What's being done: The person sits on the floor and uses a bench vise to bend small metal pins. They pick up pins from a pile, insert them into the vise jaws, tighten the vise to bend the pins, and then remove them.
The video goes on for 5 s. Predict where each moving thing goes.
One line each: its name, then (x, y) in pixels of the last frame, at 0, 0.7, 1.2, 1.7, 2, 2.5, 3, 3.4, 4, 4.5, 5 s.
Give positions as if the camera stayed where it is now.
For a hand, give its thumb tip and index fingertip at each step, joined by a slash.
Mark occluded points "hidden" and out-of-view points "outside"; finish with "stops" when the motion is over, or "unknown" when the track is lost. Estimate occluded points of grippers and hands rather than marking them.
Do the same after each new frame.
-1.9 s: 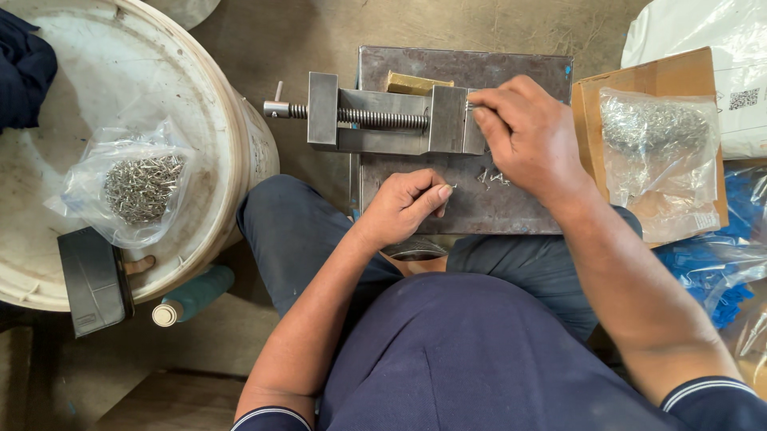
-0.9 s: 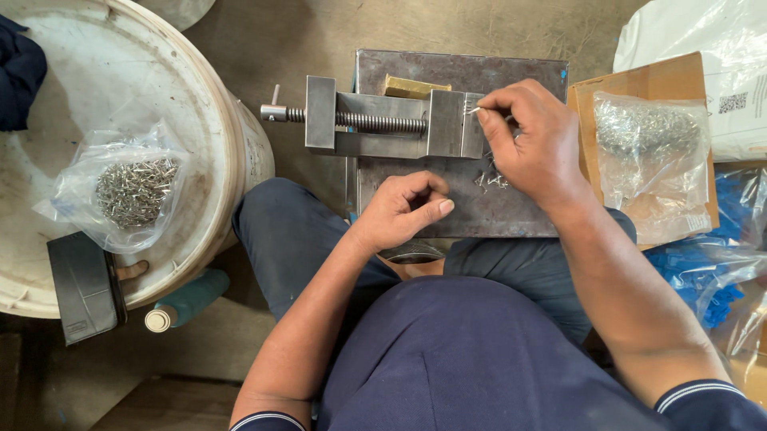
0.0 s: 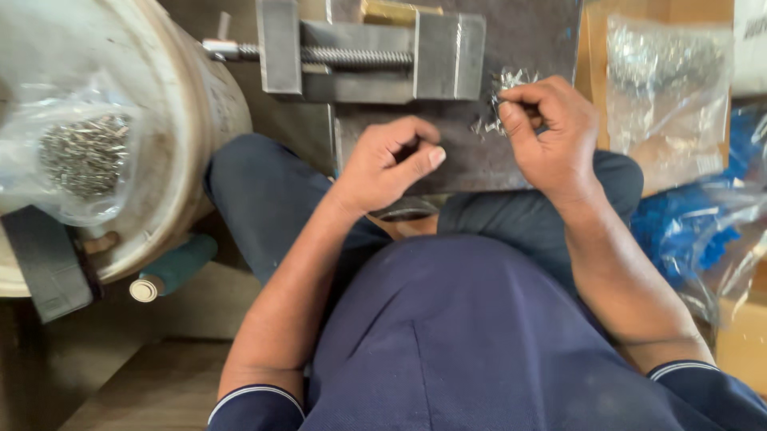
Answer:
vise screw handle: (222, 48) (238, 57) (222, 54) (232, 57) (233, 55) (214, 58) stops
small metal pin: hidden hidden hidden hidden hidden (453, 158) (481, 89) (463, 40) (464, 37) (456, 51) (459, 59)
left hand: (439, 156)/(432, 152) (234, 58)/(210, 22) (224, 64)/(214, 40) (237, 82)/(200, 54) (240, 91)/(191, 62) (441, 164)/(437, 162) (439, 164)/(437, 167) (443, 165)/(438, 162) stops
right hand: (503, 103)/(507, 95) (489, 146)/(492, 142) (496, 148)/(502, 144) (494, 148)/(500, 146) (496, 147)/(502, 145) (470, 152)/(464, 157) (485, 92)/(492, 87) (473, 37)/(478, 31) (474, 38)/(474, 28) (484, 46)/(481, 16) (474, 70)/(472, 58)

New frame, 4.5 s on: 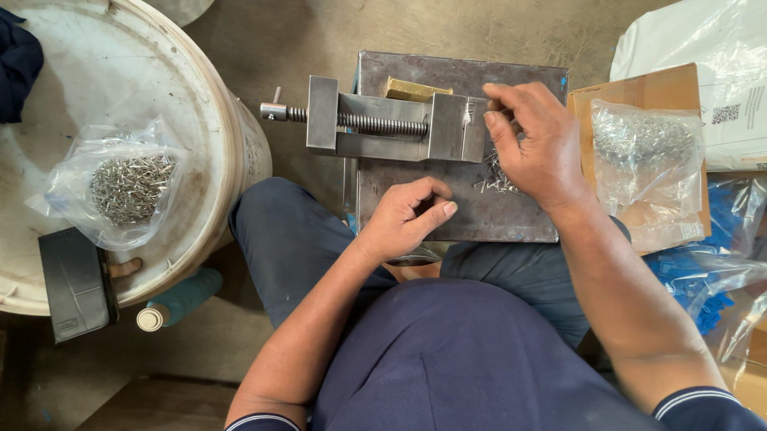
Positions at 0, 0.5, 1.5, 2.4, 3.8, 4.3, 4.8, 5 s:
small metal pin: hidden hidden hidden (454, 204) (475, 103) hidden hidden hidden
left hand: (453, 208)/(447, 205) (453, 206)/(447, 202) (452, 205)/(446, 203) (445, 206)/(445, 213) (449, 209)/(444, 207) (438, 197)/(436, 194) (446, 204)/(441, 200) (452, 204)/(446, 194)
right hand: (490, 114)/(489, 92) (481, 132)/(480, 122) (473, 131)/(471, 120) (463, 198)/(460, 202) (485, 108)/(484, 98) (486, 186)/(487, 177) (482, 177)/(487, 172) (480, 177)/(486, 175)

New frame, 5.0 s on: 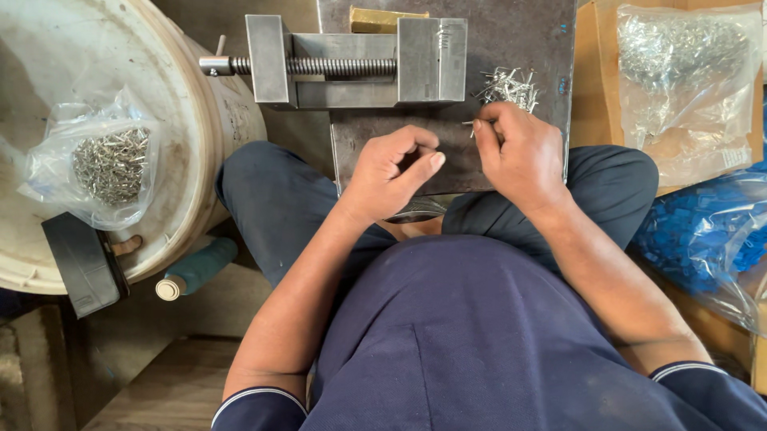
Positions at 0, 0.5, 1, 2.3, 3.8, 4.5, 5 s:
small metal pin: (470, 123) (450, 130) (450, 134) (450, 136) (451, 24) (450, 24) hidden
left hand: (440, 158)/(435, 146) (446, 137)/(447, 136) (446, 142)/(447, 147) (445, 154)/(436, 149) (443, 154)/(443, 148) stops
right hand: (475, 122)/(483, 119) (457, 131)/(466, 127) (456, 130)/(465, 128) (460, 141)/(463, 131) (457, 21)/(464, 15) (457, 25)/(458, 17) (466, 136)/(471, 127)

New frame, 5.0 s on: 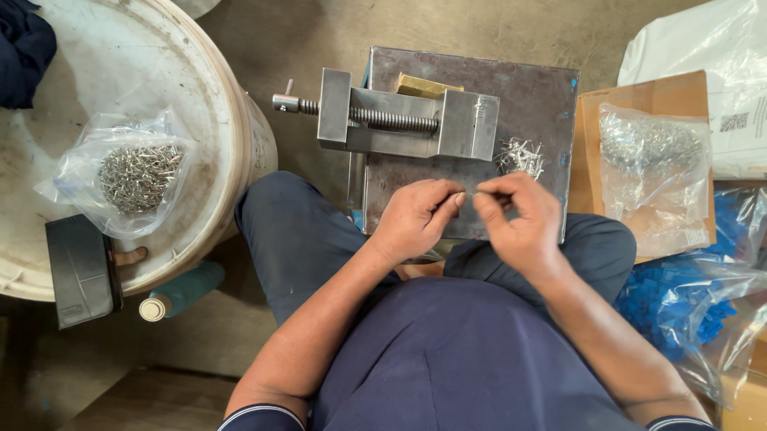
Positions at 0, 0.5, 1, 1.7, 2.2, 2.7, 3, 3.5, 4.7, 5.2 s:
small metal pin: (466, 194) (466, 188) (468, 193) (467, 200) (457, 192) (458, 193) (456, 192) (458, 199) (470, 218) (493, 187)
left hand: (460, 199)/(460, 195) (460, 195)/(458, 188) (462, 203)/(467, 185) (461, 203)/(454, 203) (449, 191)/(449, 206) (450, 192)/(450, 204) (447, 191)/(447, 206) (452, 198)/(450, 214) (288, 107)/(293, 99) (275, 143)/(283, 134)
right hand: (482, 187)/(487, 181) (474, 198)/(477, 188) (470, 201)/(474, 187) (473, 205)/(477, 198) (502, 156)/(509, 138) (495, 131)/(494, 97) (496, 158)/(499, 134) (463, 207)/(466, 198) (478, 220)/(477, 217) (499, 191)/(503, 185)

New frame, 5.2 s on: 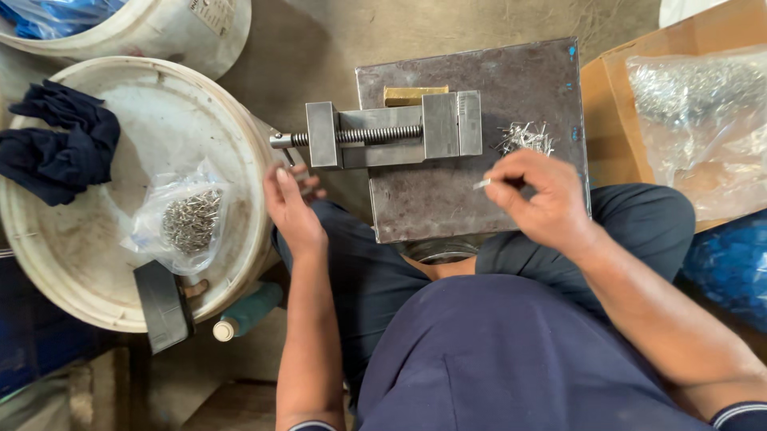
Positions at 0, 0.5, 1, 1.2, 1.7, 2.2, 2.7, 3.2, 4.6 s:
small metal pin: (482, 183) (455, 130) (457, 127) hidden hidden hidden hidden hidden hidden
small metal pin: hidden hidden hidden hidden hidden (479, 190) (480, 201) (460, 214) hidden
left hand: (281, 176)/(290, 166) (323, 192)/(338, 186) (326, 190)/(338, 185) (315, 197)/(329, 194) (415, 215)/(408, 219) (426, 204)/(416, 204) (438, 211)/(428, 205) (455, 217)/(451, 218) (450, 219)/(444, 208)
right hand: (489, 187)/(492, 180) (462, 128)/(466, 127) (466, 130)/(467, 119) (510, 148)/(512, 143) (499, 196)/(500, 184) (497, 196)/(492, 182) (485, 205)/(486, 199) (468, 211)/(466, 210) (501, 135)/(500, 123)

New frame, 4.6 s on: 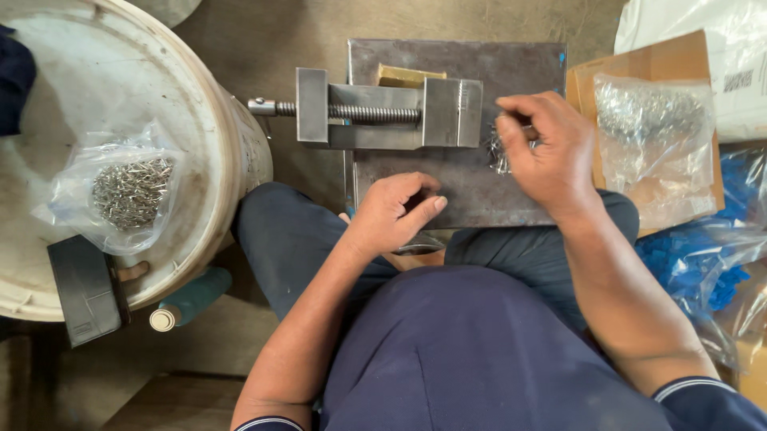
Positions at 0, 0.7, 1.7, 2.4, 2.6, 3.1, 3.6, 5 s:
small metal pin: hidden hidden (470, 192) (454, 197) (453, 197) (473, 116) (467, 106) (470, 101)
left hand: (443, 202)/(435, 190) (440, 194)/(432, 183) (451, 207)/(442, 188) (449, 202)/(452, 194) (448, 206)/(450, 196) (452, 205)/(448, 185) stops
right hand: (505, 119)/(506, 106) (484, 186)/(483, 177) (475, 187)/(480, 184) (464, 198)/(463, 183) (458, 201)/(461, 191) (483, 116)/(489, 112) (475, 104)/(482, 101) (483, 104)/(481, 94)

